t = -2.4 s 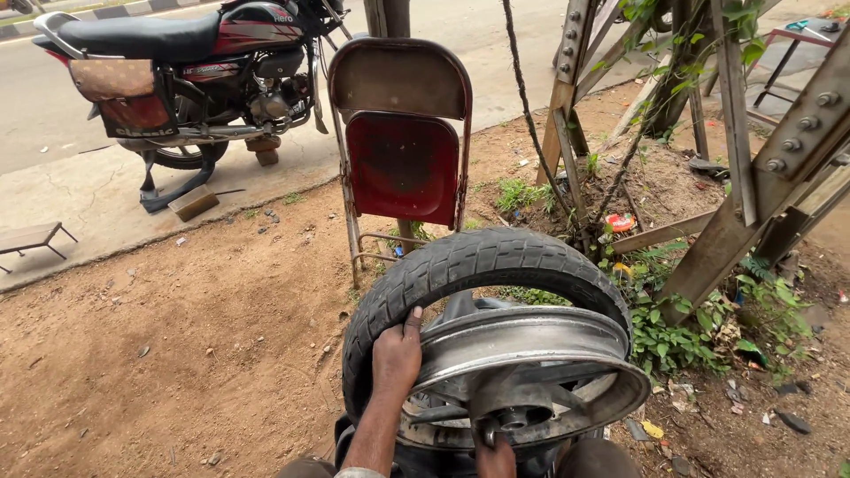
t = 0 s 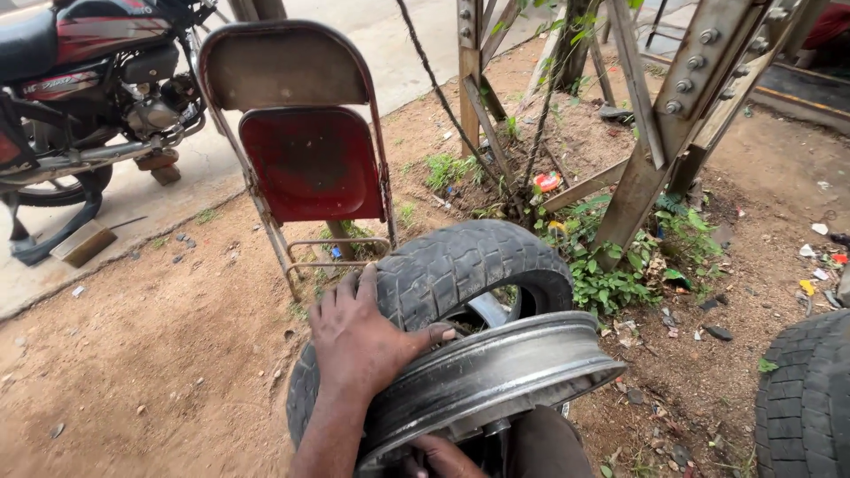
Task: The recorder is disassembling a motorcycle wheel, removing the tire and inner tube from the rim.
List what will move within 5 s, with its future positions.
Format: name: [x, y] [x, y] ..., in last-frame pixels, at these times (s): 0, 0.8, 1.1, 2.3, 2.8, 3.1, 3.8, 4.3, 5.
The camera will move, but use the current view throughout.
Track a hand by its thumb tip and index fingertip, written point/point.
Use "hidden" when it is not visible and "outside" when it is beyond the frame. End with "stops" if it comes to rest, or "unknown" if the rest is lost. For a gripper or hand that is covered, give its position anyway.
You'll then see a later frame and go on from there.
wide silver alloy wheel rim: hidden [465, 378] [464, 384] [459, 370] [467, 376] [476, 396] [477, 409] [478, 432] [487, 456]
wide black treaded motorcycle tire: [432, 325] [366, 364] [361, 367] [347, 344] [348, 345] [347, 352] [347, 370] [356, 317] [312, 348]
steel tire lever: hidden [427, 444] [416, 455] [422, 419] [408, 421] hidden hidden hidden hidden
left hand: [453, 338]/[367, 262] [404, 321]/[326, 267] [385, 303]/[328, 270] [357, 298]/[314, 277] [372, 324]/[307, 272] [372, 307]/[305, 266] [380, 315]/[312, 270] [303, 331]/[267, 287] [375, 403]/[338, 391]

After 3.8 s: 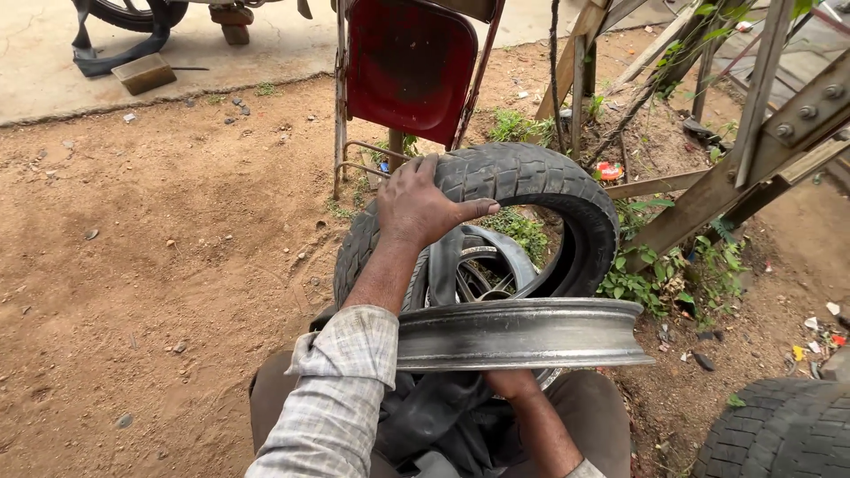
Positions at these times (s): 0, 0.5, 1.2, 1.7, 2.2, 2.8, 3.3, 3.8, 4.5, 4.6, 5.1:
wide silver alloy wheel rim: [515, 339] [504, 360] [502, 383] [506, 406] [509, 428] [512, 380] [497, 283] [498, 305] [479, 292] [477, 294] [487, 313]
wide black treaded motorcycle tire: [478, 243] [465, 211] [401, 230] [424, 219] [474, 251] [457, 269] stops
steel tire lever: hidden hidden hidden hidden hidden hidden hidden hidden [551, 362] [554, 369] [567, 351]
left hand: [496, 215]/[431, 158] [386, 217]/[368, 165] [418, 306]/[382, 286] [448, 301]/[422, 280] [513, 335]/[492, 343] [430, 355]/[431, 364] [366, 320]/[379, 352] [433, 310]/[426, 335] [397, 289]/[405, 293] [396, 293]/[402, 299] [391, 303]/[399, 305]
right hand: [475, 345]/[470, 342] [506, 329]/[506, 320] [516, 366]/[511, 361] unknown

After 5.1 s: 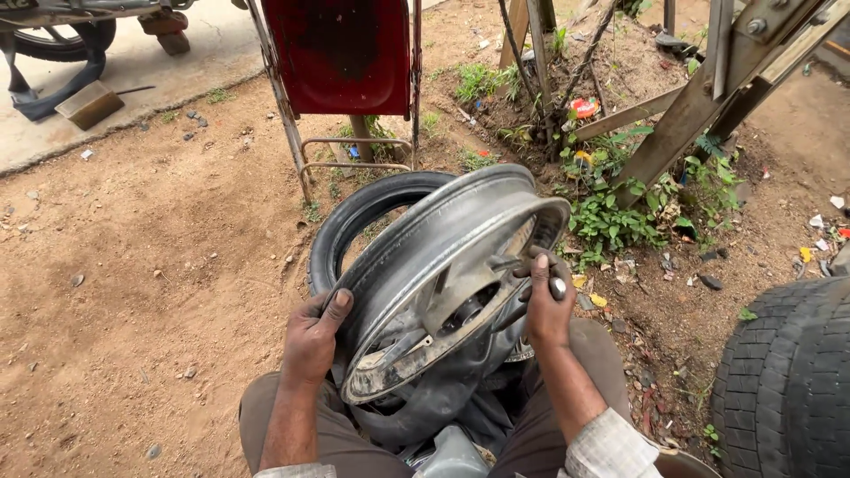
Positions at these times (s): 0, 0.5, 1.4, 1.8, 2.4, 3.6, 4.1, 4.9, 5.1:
wide silver alloy wheel rim: [448, 281] [457, 277] [472, 261] [504, 258] [490, 233] [501, 242] [508, 229] [465, 237] [469, 232]
steel tire lever: [534, 300] [529, 301] [480, 349] [483, 341] [488, 325] [484, 338] [497, 313] [480, 367] [475, 370]
left hand: [346, 295]/[358, 293] [377, 270]/[379, 285] [392, 260]/[404, 251] [450, 252]/[455, 251] [409, 302]/[417, 296] [452, 258]/[436, 289] [441, 264]/[433, 285] [405, 241]/[414, 240] [410, 235]/[426, 227]
right hand: [538, 258]/[530, 252] [508, 271]/[500, 270] [461, 337]/[460, 328] [463, 336]/[465, 328] [470, 305]/[472, 304] [464, 324]/[460, 330] [479, 308]/[489, 292] [457, 319]/[453, 323] [458, 319]/[455, 324]

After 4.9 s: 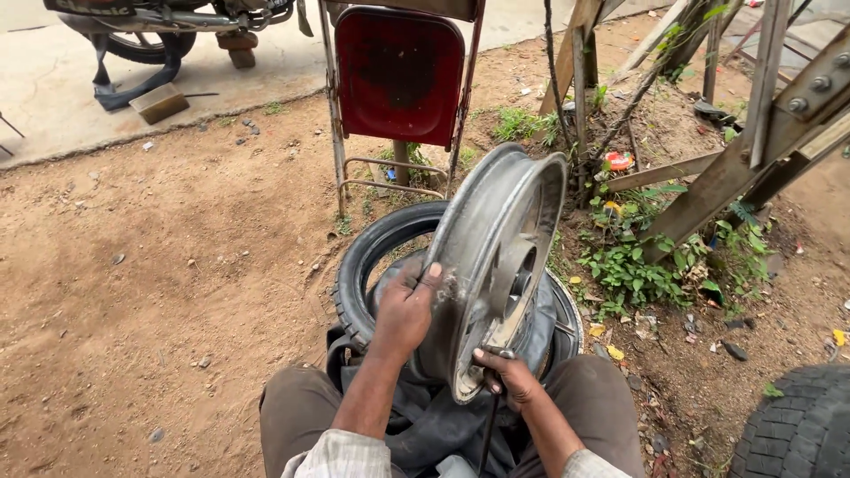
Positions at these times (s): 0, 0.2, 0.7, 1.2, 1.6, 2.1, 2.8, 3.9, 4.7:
wide silver alloy wheel rim: [494, 272] [499, 268] [487, 276] [466, 291] [459, 279] [456, 266] [446, 264] [447, 263] [457, 278]
steel tire lever: [495, 405] [491, 408] [493, 411] [493, 397] [513, 377] [516, 376] [546, 346] [526, 336] [544, 359]
left hand: [439, 268]/[446, 268] [445, 263]/[459, 258] [420, 269]/[435, 280] [368, 296]/[374, 283] [409, 275]/[366, 235] [392, 240]/[369, 215] [371, 240]/[357, 219] [370, 251]/[359, 225] [378, 269]/[352, 242]
right hand: [478, 352]/[473, 356] [479, 353]/[475, 358] [474, 359]/[469, 361] [482, 350]/[478, 352] [507, 337]/[499, 341] [513, 335]/[502, 341] [530, 320]/[530, 335] [523, 336]/[509, 354] [529, 341]/[532, 359]

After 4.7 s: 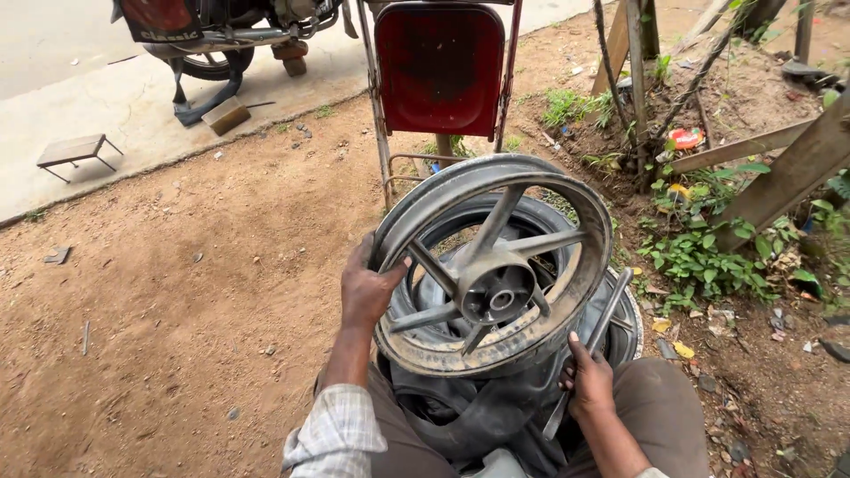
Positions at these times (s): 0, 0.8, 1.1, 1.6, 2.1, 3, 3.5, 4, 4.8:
wide silver alloy wheel rim: [491, 270] [533, 274] [542, 263] [492, 295] [522, 301] [332, 221] [308, 307] stops
wide black treaded motorcycle tire: [489, 276] [489, 276] [489, 276] [489, 276] [489, 276] [489, 276] [489, 276] [489, 276] [469, 244]
steel tire lever: [588, 353] [627, 347] [652, 346] [669, 329] [655, 344] [633, 321] [638, 335] [624, 342] [631, 345]
left hand: [409, 262]/[384, 235] [471, 320]/[424, 261] [496, 274]/[449, 212] [403, 340]/[387, 287] [450, 346]/[418, 272] [352, 203]/[314, 175] [317, 312]/[266, 296] [319, 307]/[267, 299] [537, 323]/[506, 297]
right hand: [572, 334]/[575, 353] [622, 321]/[608, 322] [648, 324]/[644, 321] [659, 315]/[646, 293] [639, 333]/[638, 314] [618, 314]/[612, 305] [618, 330]/[612, 321] [604, 334]/[599, 328] [614, 341]/[607, 332]

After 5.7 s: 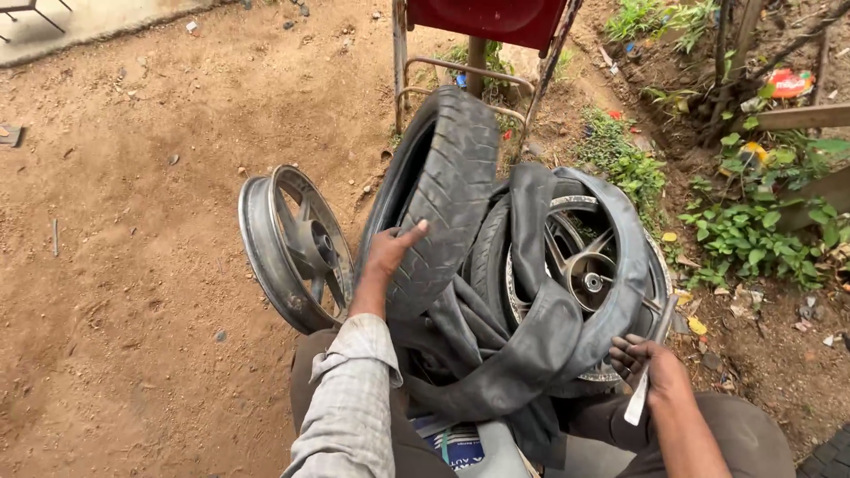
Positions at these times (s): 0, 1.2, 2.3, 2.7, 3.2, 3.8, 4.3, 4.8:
wide black treaded motorcycle tire: [428, 206] [337, 203] [363, 201] stops
steel tire lever: [652, 358] [647, 365] [513, 271] [434, 353] [530, 383] [677, 330] [672, 331] [831, 338]
bunch of gray-black rubber inner tubes: [518, 325] [518, 325] [510, 279] [492, 271] [467, 258] [444, 265] stops
narrow five-spoke alloy rim: [591, 280] [591, 280] [591, 280] [591, 280] [591, 280] [591, 280] [588, 293] [642, 254]
left hand: [426, 230]/[400, 233] [283, 243]/[292, 264] [482, 267]/[450, 232] [541, 348]/[543, 310] [442, 269]/[441, 260] [542, 365]/[541, 355] [557, 388]/[543, 363] [663, 314]/[622, 298]
right hand: [635, 348]/[627, 336] [634, 352]/[632, 347] [504, 316]/[505, 297] [440, 382]/[434, 370] [540, 396]/[520, 381] [657, 317]/[654, 311] [665, 309]/[658, 308] [822, 328]/[818, 311]

